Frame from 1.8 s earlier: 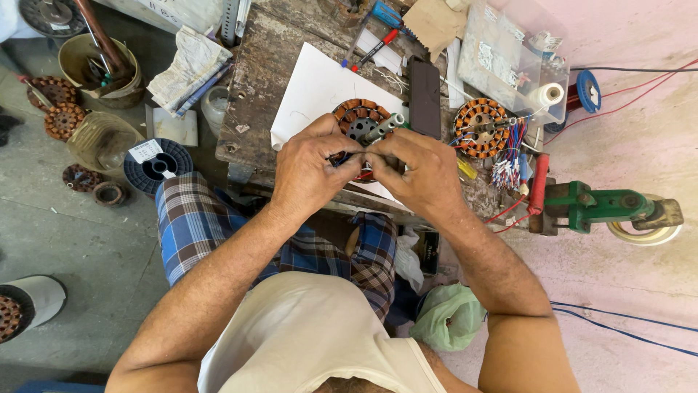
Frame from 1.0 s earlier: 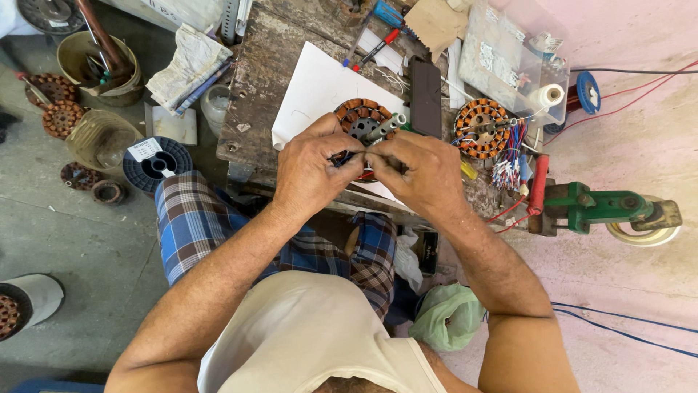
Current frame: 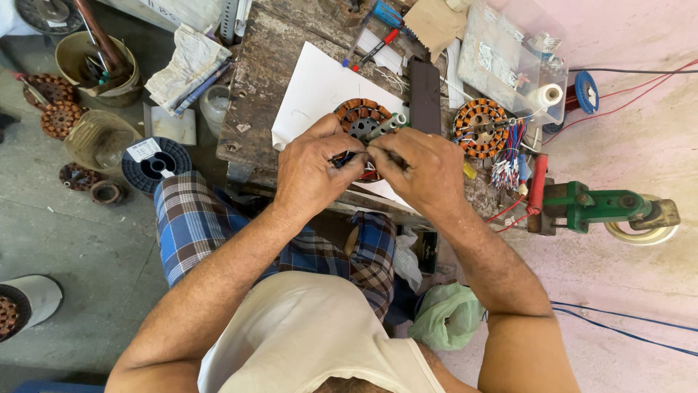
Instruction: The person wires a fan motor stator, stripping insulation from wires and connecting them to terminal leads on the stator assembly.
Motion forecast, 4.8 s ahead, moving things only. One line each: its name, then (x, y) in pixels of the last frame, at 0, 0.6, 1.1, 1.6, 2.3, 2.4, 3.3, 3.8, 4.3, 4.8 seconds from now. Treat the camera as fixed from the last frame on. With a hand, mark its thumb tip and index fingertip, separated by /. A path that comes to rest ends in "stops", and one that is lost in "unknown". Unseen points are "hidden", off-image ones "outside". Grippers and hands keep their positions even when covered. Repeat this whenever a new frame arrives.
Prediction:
blue-handled scissors: hidden hidden hidden (437, 188) (445, 191) (460, 193) (434, 183) (434, 181) (452, 195) (437, 179)
copper-wound fan stator with shaft: (362, 132) (361, 132) (361, 134) (369, 140) stops
right hand: (372, 152)/(377, 147) (372, 161)/(376, 154) (379, 144)/(386, 136) (462, 224)/(472, 214) (461, 224)/(461, 195) (473, 228)/(472, 196) (446, 227)/(442, 179) (446, 225)/(442, 179) (450, 233)/(455, 186) (441, 207)/(428, 175)

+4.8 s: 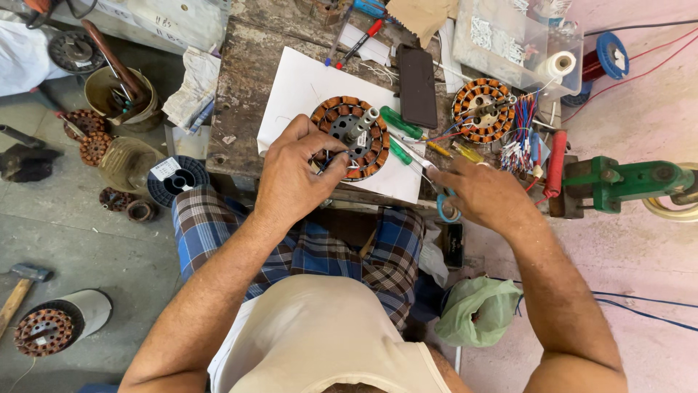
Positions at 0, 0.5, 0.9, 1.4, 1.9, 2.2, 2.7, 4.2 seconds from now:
blue-handled scissors: (431, 169) (424, 183) (415, 200) stops
copper-wound fan stator with shaft: (350, 138) (341, 129) (339, 129) (339, 127) (338, 126) (340, 127) (337, 126) (337, 138)
red, blue and white lead wires: (328, 162) (326, 162) (324, 161) (327, 160) (326, 160) (328, 160) (326, 159) (323, 191)
left hand: (343, 161)/(342, 151) (344, 160)/(340, 151) (343, 158)/(341, 152) (343, 159)/(341, 152) (343, 157)/(341, 151) (344, 158)/(341, 152) (343, 158)/(341, 152) (321, 190)/(312, 175)
right hand: (442, 198)/(425, 165) (352, 152)/(360, 157) (360, 151)/(367, 147) (357, 154)/(366, 159) (364, 163)/(357, 146) (355, 151)/(360, 153) (370, 160)/(349, 146) (359, 170)/(360, 158)

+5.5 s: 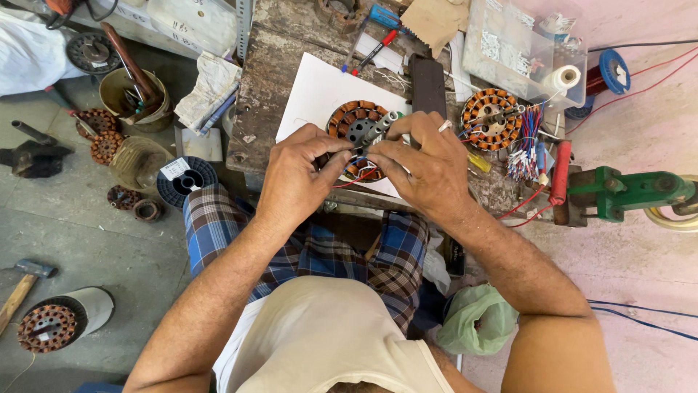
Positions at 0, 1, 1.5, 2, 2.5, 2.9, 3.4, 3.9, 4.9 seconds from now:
right hand: (370, 159)/(377, 147) (362, 145)/(365, 134) (362, 145)/(368, 135) (356, 170)/(360, 161) (359, 147)/(364, 140) (361, 163)/(363, 155) (361, 169)/(363, 161) (364, 165)/(366, 155) (364, 157)/(366, 149)

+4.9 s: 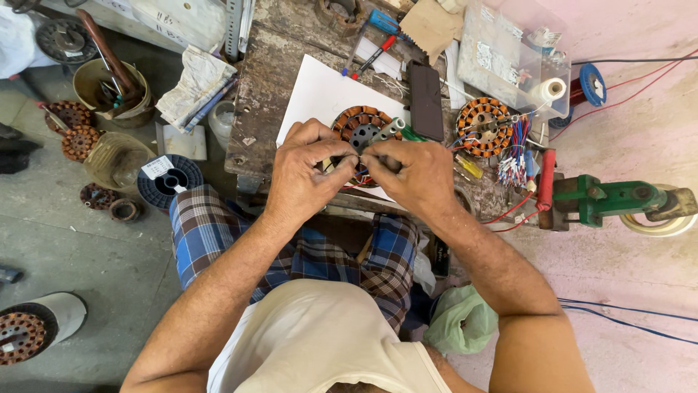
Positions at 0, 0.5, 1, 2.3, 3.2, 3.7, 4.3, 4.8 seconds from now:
right hand: (366, 159)/(368, 151) (365, 152)/(367, 143) (363, 168)/(366, 161) (367, 157)/(368, 148) (365, 152)/(369, 144) (456, 214)/(458, 197) (463, 221)/(462, 188) (459, 224)/(445, 185)

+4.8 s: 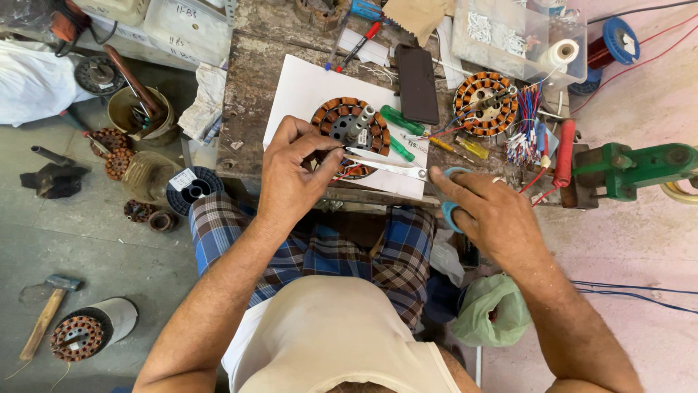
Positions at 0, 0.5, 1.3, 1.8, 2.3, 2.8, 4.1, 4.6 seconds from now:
blue-handled scissors: (421, 174) (420, 169) (420, 168) (446, 172) (426, 165) hidden hidden hidden
copper-wound fan stator with shaft: (350, 136) (349, 138) (348, 138) (346, 138) (346, 138) (336, 134) stops
red, blue and white lead wires: (345, 169) (344, 168) (340, 172) (333, 175) (334, 172) (328, 171) (331, 177) (335, 176)
left hand: (341, 155)/(337, 145) (339, 157)/(336, 147) (342, 145)/(340, 140) (304, 146)/(294, 129) (329, 162)/(324, 152) (328, 167)/(325, 155) stops
right hand: (456, 212)/(434, 170) (459, 208)/(433, 166) (467, 205)/(435, 166) (452, 211)/(452, 166) (429, 188)/(422, 161) (339, 159)/(345, 158) (344, 171)/(341, 157) (346, 158)/(354, 166)

